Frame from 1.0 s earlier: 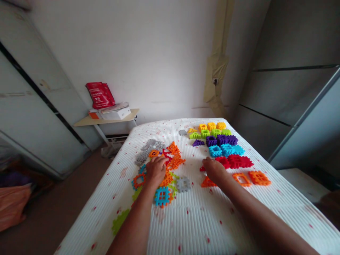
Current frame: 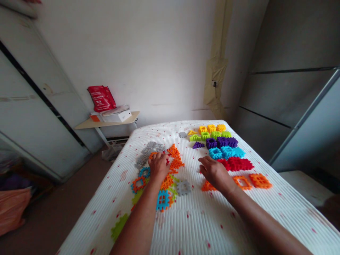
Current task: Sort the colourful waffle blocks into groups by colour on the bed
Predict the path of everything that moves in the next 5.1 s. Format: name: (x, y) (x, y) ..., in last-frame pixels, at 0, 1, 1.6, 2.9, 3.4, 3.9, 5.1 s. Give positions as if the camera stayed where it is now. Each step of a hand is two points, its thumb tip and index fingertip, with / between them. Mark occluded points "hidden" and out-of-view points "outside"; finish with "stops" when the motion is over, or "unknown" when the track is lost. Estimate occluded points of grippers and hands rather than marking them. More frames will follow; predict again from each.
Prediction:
red triangle waffle block: (168, 161) (185, 170) (187, 169) (204, 169) (203, 169) hidden hidden
red square frame waffle block: (165, 154) (165, 154) (165, 154) (165, 154) (165, 154) (167, 154) (188, 162)
left hand: (167, 163)/(168, 160) (186, 161)/(182, 168) (183, 170)/(183, 163) (149, 159)/(152, 156) (150, 159)/(153, 157) (164, 157)/(168, 155) (185, 168)/(183, 166)
right hand: (203, 166)/(198, 163) (190, 175)/(187, 172) (193, 172)/(192, 169) (212, 170)/(206, 169) (211, 168)/(206, 168) (200, 169)/(195, 167) (190, 172)/(191, 159)

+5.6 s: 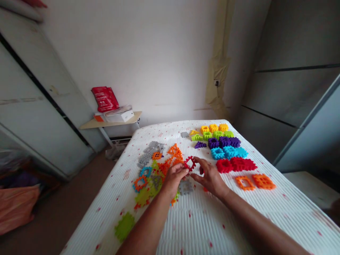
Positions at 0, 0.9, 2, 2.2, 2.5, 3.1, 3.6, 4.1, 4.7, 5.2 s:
red square frame waffle block: (190, 164) (193, 170) (225, 163) stops
red triangle waffle block: hidden hidden hidden hidden hidden hidden (164, 163) (166, 160) (185, 165) (196, 170)
left hand: (189, 170)/(188, 169) (188, 176)/(192, 174) (179, 167)/(183, 167) (163, 164)/(166, 163) (159, 168)/(160, 162) (165, 167)/(163, 167) (163, 164)/(164, 163) (163, 158)/(162, 157) (180, 166)/(179, 169) (189, 170)/(187, 174)
right hand: (193, 173)/(194, 159) (196, 178)/(193, 164) (231, 169)/(223, 165) unknown

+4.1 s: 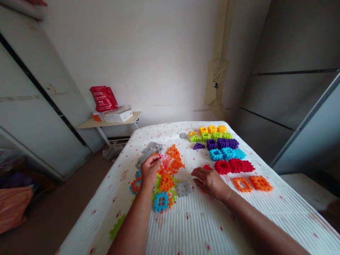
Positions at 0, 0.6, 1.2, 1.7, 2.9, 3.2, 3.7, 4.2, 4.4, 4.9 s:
red triangle waffle block: (165, 161) (187, 165) (200, 170) (204, 166) (206, 170) (203, 169) stops
left hand: (162, 159)/(161, 158) (179, 167)/(177, 170) (188, 172)/(186, 176) (184, 170)/(187, 171) (157, 157)/(160, 159) (148, 161)/(152, 157) (152, 160)/(156, 158) (151, 158)/(155, 157) (153, 158)/(155, 156) (156, 159)/(156, 158)
right hand: (196, 179)/(191, 178) (193, 177)/(192, 164) (194, 174)/(194, 164) (200, 169)/(197, 162) (207, 169)/(208, 169) (204, 167)/(201, 163) (203, 169)/(198, 166) stops

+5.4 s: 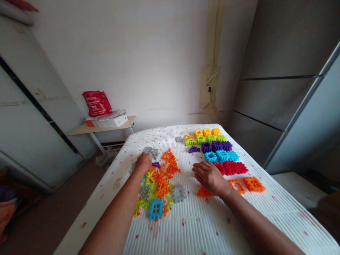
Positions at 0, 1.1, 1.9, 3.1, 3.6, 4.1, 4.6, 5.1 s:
purple triangle waffle block: (156, 165) (161, 165) (167, 164) (193, 148) stops
green square waffle block: (111, 239) (111, 239) (111, 239) (111, 239) (111, 239) (114, 246) (148, 204) (142, 204)
blue window waffle block: (156, 209) (156, 209) (156, 209) (156, 209) (156, 209) (156, 209) (162, 199) (163, 197)
left hand: (149, 161)/(152, 161) (155, 168)/(156, 166) (164, 164)/(164, 168) (114, 199)/(116, 200) (113, 201)/(116, 200) outside/(127, 214) (152, 205)/(149, 183) (144, 198)/(143, 184)
right hand: (196, 174)/(192, 172) (196, 174)/(193, 173) (172, 166)/(168, 161) (196, 147)/(193, 145) (194, 146)/(191, 142) (182, 226)/(186, 227) (177, 209)/(174, 205) (172, 213)/(175, 215)

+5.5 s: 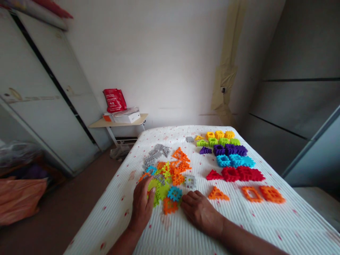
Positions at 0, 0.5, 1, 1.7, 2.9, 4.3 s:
grey square waffle block: (190, 181) (190, 181) (190, 181) (188, 175) (186, 142) (189, 145)
left hand: (152, 190)/(152, 178) (139, 168)/(141, 166) (153, 162)/(150, 157) (150, 163)/(148, 157) (149, 163)/(148, 159) (140, 158)/(143, 157)
right hand: (183, 209)/(186, 212) (184, 210)/(184, 213) (187, 207)/(186, 210) (195, 183)/(190, 174) (190, 146)/(188, 146) (170, 159)/(166, 159)

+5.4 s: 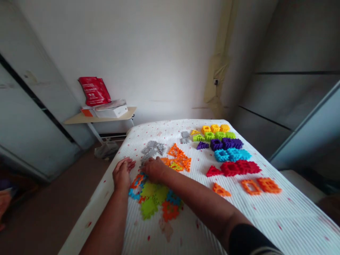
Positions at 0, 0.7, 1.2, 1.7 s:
blue square frame waffle block: (143, 174) (191, 193) (193, 192) (208, 165)
right hand: (147, 177)/(145, 174) (197, 202)/(182, 191) (199, 197)/(191, 191) (212, 173)/(202, 162)

